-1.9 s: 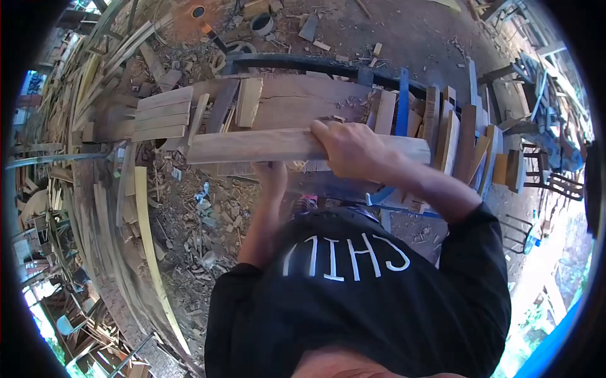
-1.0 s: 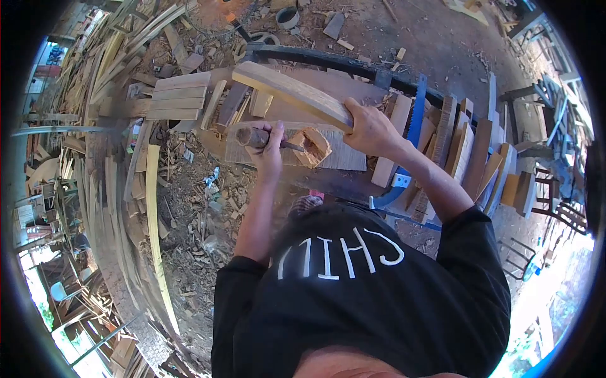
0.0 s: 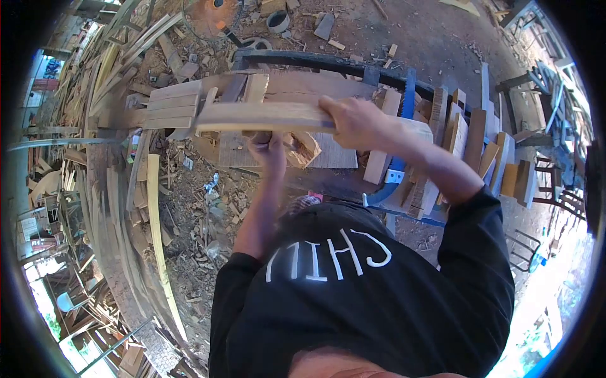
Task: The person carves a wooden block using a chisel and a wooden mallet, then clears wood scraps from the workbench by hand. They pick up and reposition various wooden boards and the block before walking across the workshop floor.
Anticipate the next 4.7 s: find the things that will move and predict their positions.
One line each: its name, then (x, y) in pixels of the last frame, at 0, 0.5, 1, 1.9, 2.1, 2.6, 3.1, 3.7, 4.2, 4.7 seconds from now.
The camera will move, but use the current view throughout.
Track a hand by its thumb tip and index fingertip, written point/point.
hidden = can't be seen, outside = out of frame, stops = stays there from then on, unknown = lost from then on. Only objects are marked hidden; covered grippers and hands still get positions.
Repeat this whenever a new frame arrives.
long wooden bar mallet: (308, 118) (331, 102) (375, 158) (280, 176) (287, 157) (326, 160) (356, 156) (374, 130) (385, 127) (368, 136)
chisel with dark handle: (262, 138) (243, 141) (280, 149) (178, 199) (181, 189) (204, 157) (259, 133) (284, 137) (298, 145) (288, 145)
hollowed wooden block: (303, 149) (303, 149) (300, 148) (168, 181) (174, 168) (217, 136) (275, 146) (268, 155) stops
left hand: (277, 123)/(272, 130) (249, 122)/(241, 129) (294, 148)/(282, 153) (180, 188)/(165, 197) (186, 177)/(171, 186) (209, 140)/(202, 137) (269, 141)/(257, 136) (302, 139)/(292, 129) (319, 142)/(309, 136) (310, 137)/(296, 137)
right hand: (340, 129)/(330, 111) (348, 128)/(348, 109) (374, 173)/(379, 161) (292, 185)/(286, 170) (295, 171)/(298, 155) (333, 181)/(341, 164) (351, 184)/(365, 167) (370, 170)/(365, 143) (373, 168)/(375, 148) (366, 175)/(366, 171)

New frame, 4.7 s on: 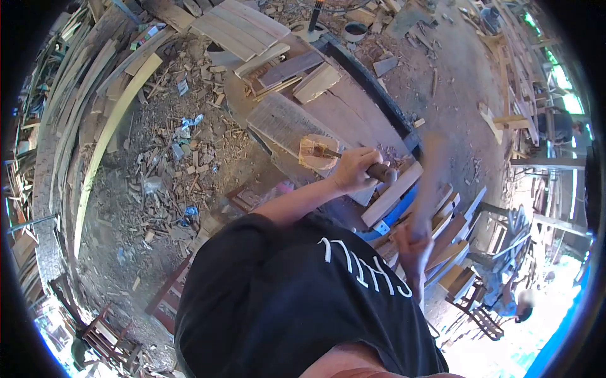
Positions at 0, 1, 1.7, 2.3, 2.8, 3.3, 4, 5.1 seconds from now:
long wooden bar mallet: (423, 203) (415, 201) (483, 223) (479, 224) (417, 189) (468, 202) (458, 200) (451, 192)
chisel with dark handle: (361, 164) (360, 163) (364, 159) (367, 158) (371, 158) (371, 155) (368, 159) (359, 156)
left hand: (383, 172)/(376, 165) (382, 170)/(379, 163) (391, 158)/(383, 155) (390, 160)/(388, 153) (392, 164)/(390, 156) (392, 159)/(389, 153) (385, 161)/(387, 154) (378, 161)/(375, 153)
right hand: (403, 228)/(405, 225) (398, 225)/(404, 220) (448, 225)/(458, 212) (437, 212)/(443, 204) (407, 212)/(409, 206) (440, 209)/(453, 201) (428, 217)/(446, 201) (419, 214)/(437, 202)

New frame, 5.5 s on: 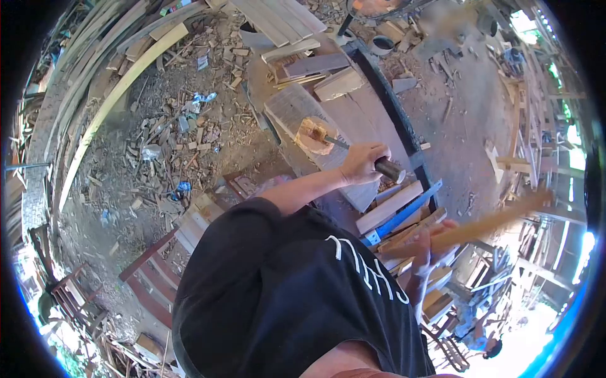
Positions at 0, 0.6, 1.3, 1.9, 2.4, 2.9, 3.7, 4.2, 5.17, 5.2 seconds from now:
long wooden bar mallet: (464, 232) (470, 252) (417, 213) (455, 216) (477, 227) (427, 218) (460, 219) (414, 208) (463, 254) (430, 239)
chisel with dark handle: (366, 158) (376, 167) (375, 172) (381, 166) (383, 162) (387, 161) (381, 167) (379, 164) (375, 167) (375, 167)
left hand: (384, 166)/(385, 159) (396, 181)/(396, 169) (389, 184)/(393, 176) (396, 179)/(400, 171) (400, 175)/(402, 166) (403, 173)/(406, 164) (398, 179)/(402, 172) (397, 173)/(398, 166) (391, 179)/(392, 172) (391, 179)/(392, 171)
right hand: (421, 231)/(440, 223) (438, 249)/(456, 237) (393, 236)/(406, 229) (418, 238)/(438, 223) (440, 235)/(455, 223) (417, 233)/(437, 221) (428, 238)/(442, 224) (396, 233)/(411, 222) (429, 244)/(448, 234) (428, 245)/(447, 236)

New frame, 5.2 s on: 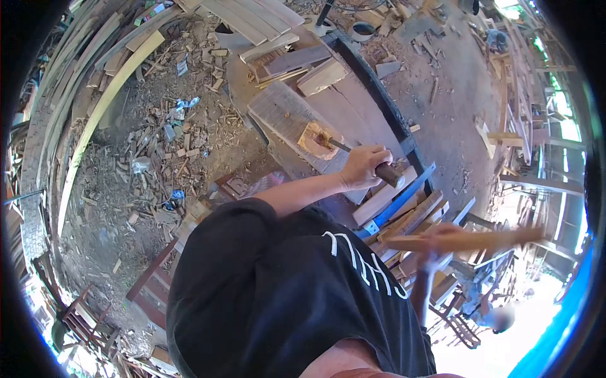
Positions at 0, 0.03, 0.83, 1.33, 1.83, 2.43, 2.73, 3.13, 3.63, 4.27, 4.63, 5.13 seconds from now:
long wooden bar mallet: (462, 242) (428, 230) (366, 190) (361, 205) (393, 210) (401, 212) (450, 217) (454, 240) (412, 231) (429, 211) (466, 236) (468, 234)
chisel with dark handle: (366, 162) (366, 161) (296, 105) (311, 125) (370, 168) (373, 163) (372, 161) (372, 161) (371, 162) (372, 158) (372, 154) (371, 151)
left hand: (384, 172)/(385, 165) (384, 172)/(384, 165) (322, 104)/(314, 106) (321, 133)/(309, 122) (391, 180)/(389, 172) (389, 175)/(388, 165) (389, 174)/(388, 162) (387, 173)/(387, 164) (386, 172)/(387, 165) (392, 169)/(389, 161) (390, 165)/(390, 156) (388, 161)/(389, 153)
right hand: (428, 235)/(446, 223) (427, 236)/(445, 225) (360, 203)/(364, 193) (355, 225)/(354, 214) (380, 233)/(382, 221) (385, 235)/(389, 225) (410, 236)/(420, 224) (402, 238)/(422, 229) (389, 244)/(408, 229) (397, 227)/(421, 214) (427, 230)/(443, 225) (430, 230)/(448, 221)

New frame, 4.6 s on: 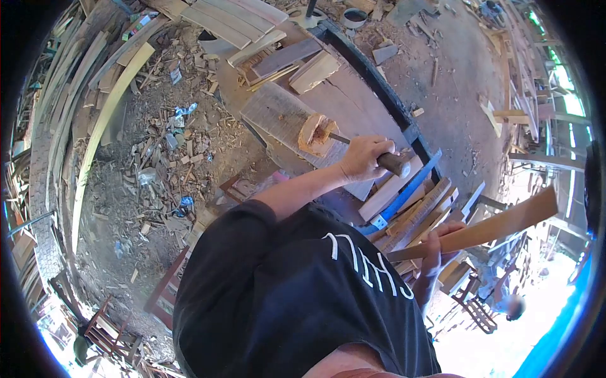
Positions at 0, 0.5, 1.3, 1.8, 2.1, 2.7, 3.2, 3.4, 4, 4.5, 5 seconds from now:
long wooden bar mallet: (472, 236) (474, 234) (456, 219) (403, 187) (467, 239) (449, 219) (453, 221) (463, 237) (395, 196) (432, 208) (412, 208)
chisel with dark handle: (369, 153) (369, 150) (366, 147) (360, 139) (363, 142) (362, 154) (361, 159) (361, 157) (359, 151) (332, 143) (305, 124)
hollowed wooden block: (318, 135) (318, 135) (318, 135) (318, 135) (318, 135) (318, 135) (318, 135) (318, 135) (318, 135) (318, 135) (317, 149)
left hand: (390, 163)/(388, 154) (388, 159)/(388, 151) (387, 156)/(386, 147) (383, 148)/(379, 140) (384, 149)/(380, 142) (381, 162)/(380, 156) (381, 168)/(380, 161) (382, 167)/(380, 159) (379, 161)/(376, 153) (355, 149)/(358, 140) (311, 131)/(303, 124)
right hand: (430, 232)/(448, 225) (434, 231)/(454, 221) (420, 222)/(439, 215) (385, 217)/(402, 207) (407, 216)/(431, 202) (410, 222)/(427, 213) (411, 229)/(429, 220) (424, 235)/(444, 223) (378, 224)/(393, 217) (400, 228)/(418, 216) (388, 230)/(402, 223)

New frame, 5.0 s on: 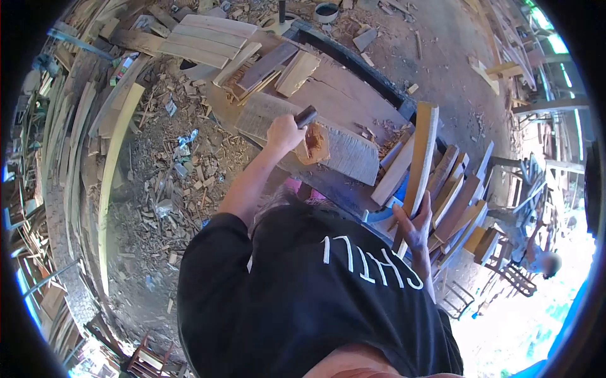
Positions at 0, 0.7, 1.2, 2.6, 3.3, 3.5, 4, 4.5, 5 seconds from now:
long wooden bar mallet: (417, 180) (426, 183) (447, 192) (457, 195) (407, 181) (480, 234) (419, 197) (427, 189) (397, 191)
chisel with dark handle: (297, 123) (326, 150) (361, 166) (357, 156) (350, 148) (355, 153) (357, 162) (357, 153) (300, 91)
left hand: (304, 129)/(296, 124) (343, 158)/(333, 142) (378, 177)/(378, 169) (379, 166)/(373, 157) (375, 157)/(367, 149) (378, 162)/(370, 154) (371, 173)/(369, 167) (376, 165)/(375, 156) (325, 84)/(313, 92)
right hand: (397, 206)/(411, 197) (403, 210)/(417, 199) (421, 212)/(437, 191) (423, 218)/(451, 195) (399, 209)/(418, 200) (434, 225)/(452, 215) (397, 221)/(407, 214) (406, 218)/(417, 207) (388, 216)/(401, 204)

